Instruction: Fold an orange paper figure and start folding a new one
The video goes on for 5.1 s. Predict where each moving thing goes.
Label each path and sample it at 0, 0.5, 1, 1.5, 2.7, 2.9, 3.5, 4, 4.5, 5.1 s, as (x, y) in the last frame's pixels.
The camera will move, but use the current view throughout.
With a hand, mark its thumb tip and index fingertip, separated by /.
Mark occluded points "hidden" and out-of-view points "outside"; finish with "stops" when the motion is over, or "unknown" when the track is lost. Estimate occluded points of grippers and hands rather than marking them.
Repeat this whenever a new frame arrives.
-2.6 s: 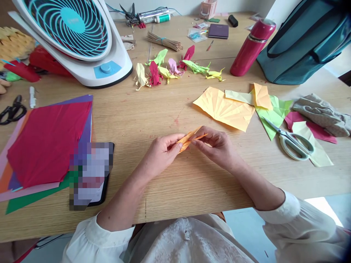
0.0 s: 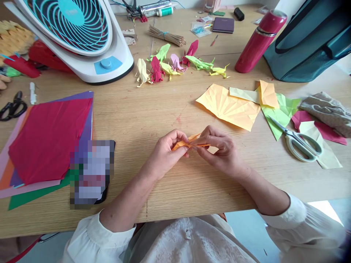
left hand: (190, 148)/(188, 144) (189, 150)/(187, 143) (193, 144)/(188, 142) (192, 144)/(186, 133) (198, 149)/(193, 152) (196, 144)/(192, 152) (194, 150)/(191, 153) (193, 146)/(191, 147) (194, 146)/(192, 147) (189, 145)/(186, 148)
right hand: (196, 148)/(189, 148) (200, 151)/(188, 151) (202, 150)/(190, 154) (207, 137)/(198, 138) (192, 148)/(198, 151) (194, 148)/(197, 151) (193, 149)/(197, 152) (195, 146)/(195, 148) (192, 145)/(196, 147) (200, 144)/(199, 148)

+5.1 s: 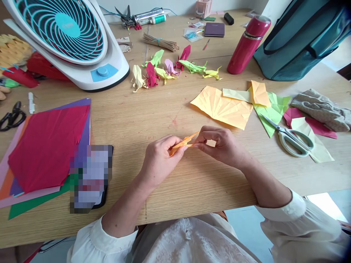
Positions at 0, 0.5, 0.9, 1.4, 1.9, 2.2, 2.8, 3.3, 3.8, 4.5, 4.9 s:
orange origami figure: (183, 144) (180, 142) (173, 134) (180, 139) (186, 146) (186, 147) (185, 147) (186, 146) (186, 148) (187, 149) (183, 143)
left hand: (184, 147)/(182, 150) (181, 145)/(177, 151) (180, 139)/(175, 144) (188, 142)/(184, 147) (195, 147)/(186, 150) (193, 148)/(187, 150) (193, 148)/(184, 151) (196, 148)/(186, 152) (196, 149)/(186, 150) (193, 150)/(185, 153) (189, 142)/(181, 148)
right hand: (195, 145)/(194, 149) (206, 138)/(204, 144) (209, 127)/(205, 130) (188, 142)/(189, 141) (188, 146)/(192, 145) (192, 139)/(195, 147) (196, 136)/(202, 141) (189, 148)/(198, 148) (193, 142)/(197, 140) (203, 129)/(211, 137) (190, 140)/(188, 141)

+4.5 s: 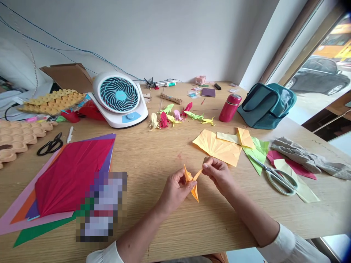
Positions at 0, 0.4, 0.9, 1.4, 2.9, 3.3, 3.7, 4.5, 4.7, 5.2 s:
orange origami figure: (191, 180) (188, 175) (187, 175) (189, 172) (191, 174) (190, 176) (191, 177) (194, 175) stops
left hand: (196, 181)/(189, 184) (193, 174)/(186, 180) (193, 174)/(186, 181) (194, 174)/(189, 175) (187, 174)/(185, 175) (185, 176)/(184, 179) (186, 179)/(184, 182) (189, 178)/(189, 179) (189, 176)/(190, 179) (189, 176)/(192, 177)
right hand: (203, 165)/(209, 172) (194, 173)/(191, 174) (188, 182)/(189, 181) (190, 179)/(191, 173) (192, 178)/(194, 181) (192, 182)/(194, 183) (192, 183)/(194, 185) (190, 181)/(195, 182) stops

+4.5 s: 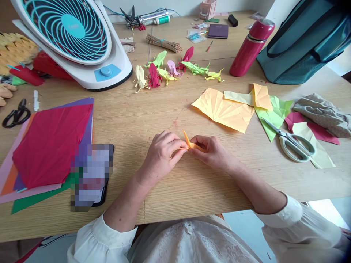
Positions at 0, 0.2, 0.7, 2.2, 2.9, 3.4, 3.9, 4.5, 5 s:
orange origami figure: (190, 145) (190, 144) (190, 142) (192, 138) (190, 140) stops
right hand: (186, 152)/(192, 152) (186, 151)/(192, 152) (188, 150)/(194, 151) (190, 142)/(197, 146) (188, 146)/(194, 150) (188, 148)/(191, 152) (188, 147)/(192, 151) (186, 150)/(190, 151) (186, 148)/(193, 151)

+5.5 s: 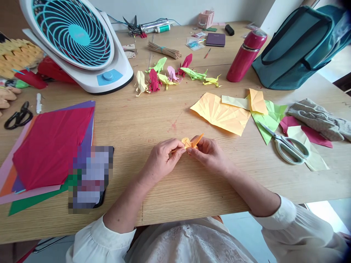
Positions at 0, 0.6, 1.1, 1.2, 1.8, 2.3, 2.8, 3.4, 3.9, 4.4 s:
orange origami figure: (189, 143) (190, 144) (193, 143) (193, 143) (197, 139) (190, 143) (190, 144) (193, 142) (188, 142) (188, 152)
left hand: (184, 147)/(181, 156) (186, 149)/(184, 157) (183, 147)/(183, 155) (182, 146)/(181, 157) (171, 136)/(171, 154) (187, 149)/(182, 156) (183, 149)/(182, 154) (173, 137)/(174, 145) (183, 147)/(178, 154) (191, 156)/(199, 147)
right hand: (184, 150)/(191, 153) (186, 152)/(191, 153) (187, 149)/(190, 151) (187, 148)/(191, 152) (191, 142)/(193, 148) (185, 151)/(189, 152) (188, 150)/(185, 153) (190, 146)/(189, 149) (185, 149)/(189, 150) (192, 156)/(189, 163)

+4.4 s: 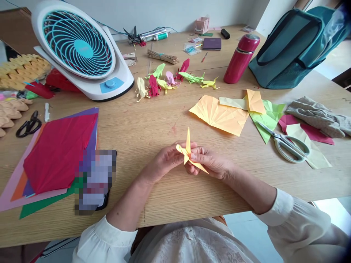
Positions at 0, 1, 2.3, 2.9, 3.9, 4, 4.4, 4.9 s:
orange origami figure: (186, 153) (183, 148) (183, 150) (180, 147) (179, 143) (175, 140) (171, 139) (179, 143)
left hand: (189, 157)/(198, 149) (187, 148)/(183, 147) (188, 149)/(186, 148) (183, 146)/(177, 143) (182, 144)/(176, 142) (179, 141)/(173, 140) (175, 140)/(169, 137) (183, 145)/(178, 142)
right hand: (190, 156)/(188, 164) (187, 147)/(187, 148) (190, 142)/(191, 148) (198, 135)/(200, 134) (182, 157)/(188, 165) (181, 159)/(187, 165) (179, 163)/(183, 165) (178, 158)/(186, 166)

